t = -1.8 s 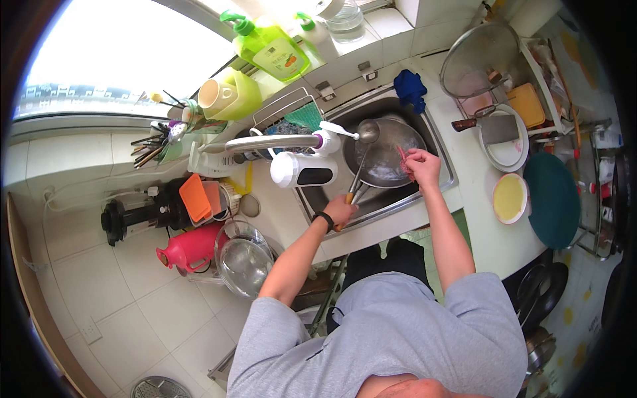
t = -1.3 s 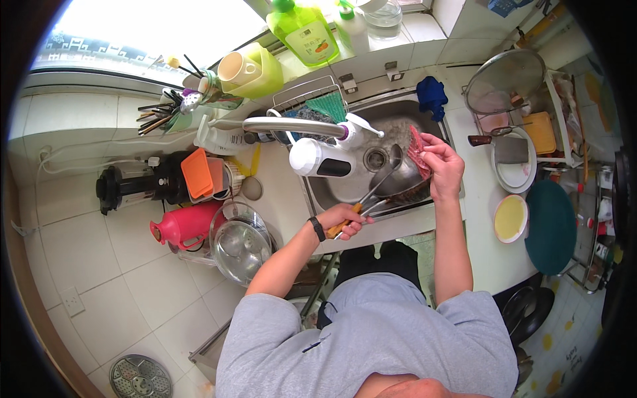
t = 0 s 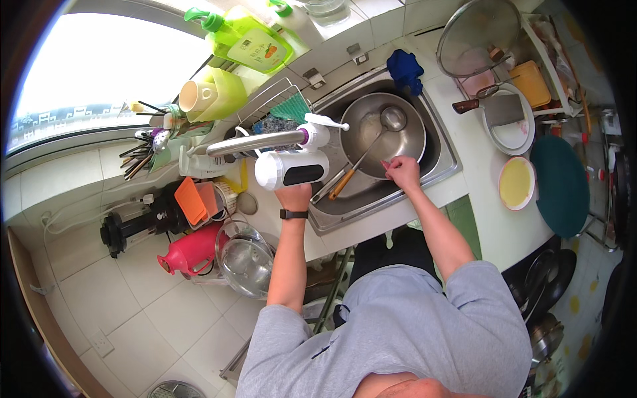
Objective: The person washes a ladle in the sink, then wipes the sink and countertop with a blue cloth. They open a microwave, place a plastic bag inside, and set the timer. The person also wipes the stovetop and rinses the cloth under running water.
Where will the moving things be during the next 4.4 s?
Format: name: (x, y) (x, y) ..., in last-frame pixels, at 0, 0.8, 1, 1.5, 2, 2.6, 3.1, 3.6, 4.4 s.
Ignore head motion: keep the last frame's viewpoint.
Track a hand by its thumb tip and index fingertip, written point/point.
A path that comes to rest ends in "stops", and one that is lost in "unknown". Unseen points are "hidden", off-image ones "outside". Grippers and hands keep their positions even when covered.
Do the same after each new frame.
steel ladle with wooden handle: (366, 152) (366, 152) (366, 152) (357, 146) (351, 130) (348, 152) (348, 152) (350, 154) (352, 158)
pink scouring cloth: (386, 166) (387, 163) (388, 159) (393, 138) (399, 151) (391, 125) (396, 118) (394, 111) (399, 109)
left hand: (305, 171)/(305, 163) (344, 165)/(345, 159) (369, 134)/(373, 129) (338, 185)/(335, 179) (334, 189)/(327, 185) (345, 199)/(339, 196) (349, 199)/(343, 196) stops
right hand: (389, 172)/(392, 169) (389, 166)/(391, 167) (388, 161)/(390, 162) (392, 153)/(387, 142) (401, 153)/(398, 146) (393, 134)/(388, 124) (400, 131)/(392, 124) (398, 124)/(390, 117) (405, 125)/(396, 113)

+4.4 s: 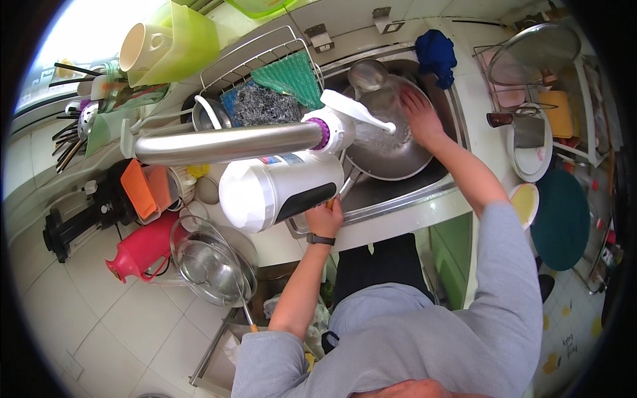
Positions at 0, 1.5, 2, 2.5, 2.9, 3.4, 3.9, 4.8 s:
steel ladle with wooden handle: (345, 147) (367, 85) (369, 93) (347, 141) (350, 139) (355, 152) (356, 148) (373, 150)
pink scouring cloth: (408, 97) (403, 164) (376, 104) (378, 101) (402, 141) (380, 111) (376, 110) (388, 123)
left hand: (337, 196)/(331, 192) (337, 196)/(332, 191) (336, 192)/(331, 190) (334, 194)/(328, 191) (334, 196)/(326, 192) (337, 200)/(330, 193) (336, 198)/(329, 194) (332, 191)/(347, 193)
right hand: (412, 116)/(402, 99) (406, 173)/(400, 168) (363, 115)/(366, 97) (374, 116)/(369, 101) (403, 154)/(400, 146) (383, 124)/(381, 115) (377, 117)/(372, 112) (383, 139)/(375, 127)

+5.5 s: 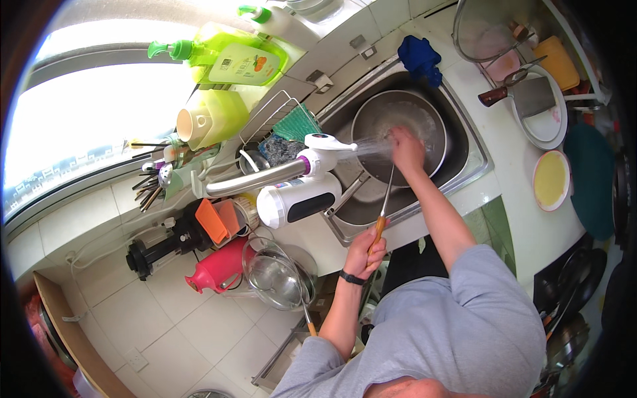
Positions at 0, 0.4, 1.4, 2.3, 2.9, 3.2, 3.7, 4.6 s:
steel pan with long handle: (399, 137) (399, 137) (401, 138) (406, 152) (395, 147) (395, 147) (402, 140) (361, 186)
steel ladle with wooden handle: (390, 183) (385, 185) (380, 152) (390, 159) (391, 157) (371, 173) (387, 157) (359, 205)
pink scouring cloth: (397, 134) (393, 130) (405, 161) (455, 160) (440, 161) (443, 159) (446, 160) hidden
left hand: (374, 230)/(388, 223) (368, 245)/(373, 232) (360, 196)/(354, 189) (395, 217)/(390, 221) (373, 192)/(366, 183) (311, 162)/(317, 153) (367, 200)/(360, 200) (375, 247)/(372, 247)
right hand: (396, 136)/(395, 129) (388, 129)/(385, 127) (406, 163)/(409, 159) (454, 166)/(454, 145) (437, 167)/(436, 149) (440, 165)/(440, 146) (444, 169)/(444, 149) (429, 127)/(434, 128)

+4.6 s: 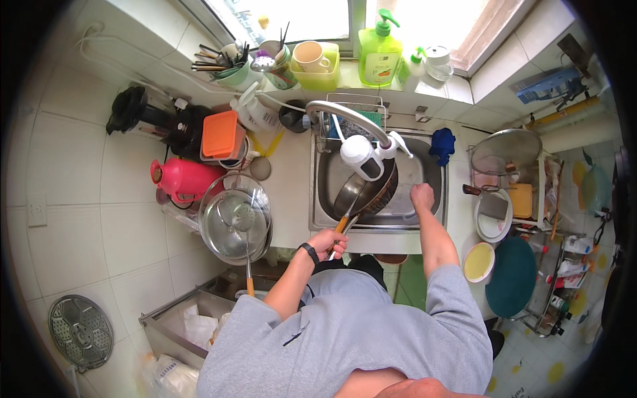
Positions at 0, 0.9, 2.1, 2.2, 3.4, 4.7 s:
steel pan with long handle: (368, 189) (366, 193) (384, 191) (385, 192) (418, 190) (397, 220)
steel ladle with wooden handle: (355, 201) (359, 205) (377, 201) (378, 201) hidden (377, 229)
pink scouring cloth: hidden (398, 106) hidden hidden (377, 124) hidden
left hand: (347, 239)/(343, 238) (353, 245)/(349, 246) (371, 246)/(367, 246) (372, 246)/(368, 246) (368, 222)/(366, 224) (365, 243)/(357, 244)
right hand: (417, 187)/(417, 190) (400, 102)/(397, 102) (398, 150)/(390, 147) (399, 150)/(392, 146) (300, 216)/(303, 204) (426, 359)/(426, 361)

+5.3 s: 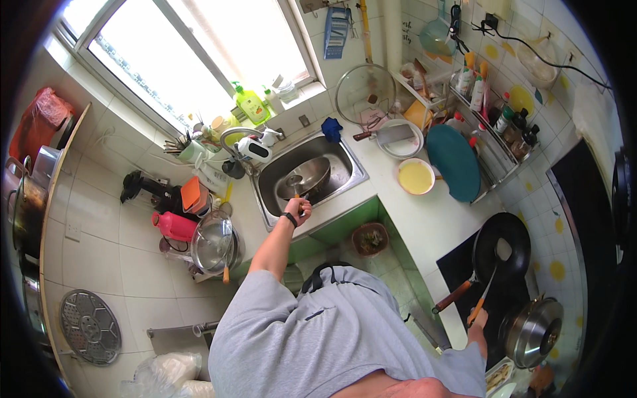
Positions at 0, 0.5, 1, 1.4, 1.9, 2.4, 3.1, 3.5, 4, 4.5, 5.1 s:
black wok with wooden handle: (502, 250) (502, 250) (502, 250) (502, 250) (502, 250) (502, 250) (502, 250) (506, 251) (485, 257) (347, 172) (312, 144)
steel spatula with orange handle: (492, 279) (496, 283) (503, 296) (501, 293) (497, 284) (491, 278) (488, 277) (496, 277) (498, 286) (381, 201) (300, 166)
left hand: (309, 199)/(304, 201) (315, 208)/(313, 210) (287, 213)/(284, 212) (283, 210)/(281, 208) (305, 265)/(305, 264) (299, 285)/(300, 286) (369, 252)/(371, 250) (462, 298)/(457, 299) (409, 297)/(403, 295) (326, 250)/(325, 250) (296, 215)/(296, 215)
right hand: (474, 310)/(474, 314) (477, 310)/(475, 314) (478, 317)/(479, 318) (477, 316)/(478, 319) (476, 311)/(475, 316) (471, 306)/(470, 312) (478, 312)/(478, 315) (477, 302)/(474, 306) (458, 346)/(460, 346) (386, 289)/(391, 284) (323, 238)/(329, 232)

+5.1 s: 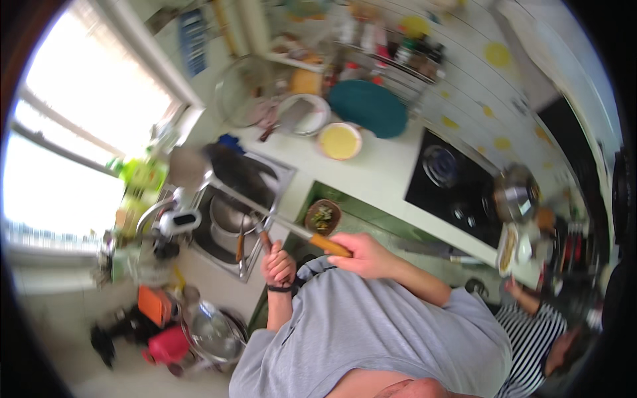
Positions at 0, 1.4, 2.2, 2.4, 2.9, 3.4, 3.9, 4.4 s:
black wok with wooden handle: (238, 176) (449, 171) (450, 158) stops
steel spatula with orange handle: (261, 211) (457, 205) (458, 187) (452, 182) stops
left hand: (272, 255)/(272, 254) (415, 225)/(411, 224) (421, 214)/(420, 216) (373, 236)/(374, 236) (313, 257)/(312, 253) (310, 252)/(311, 249) (309, 218)/(310, 214) (285, 227)/(286, 224)
right hand: (332, 260)/(330, 250) (440, 265)/(440, 265) (449, 216)/(449, 220) (445, 209)/(447, 214) (440, 230)/(447, 230) (379, 243)/(378, 235) (355, 242)/(353, 234) (348, 236)/(346, 229)

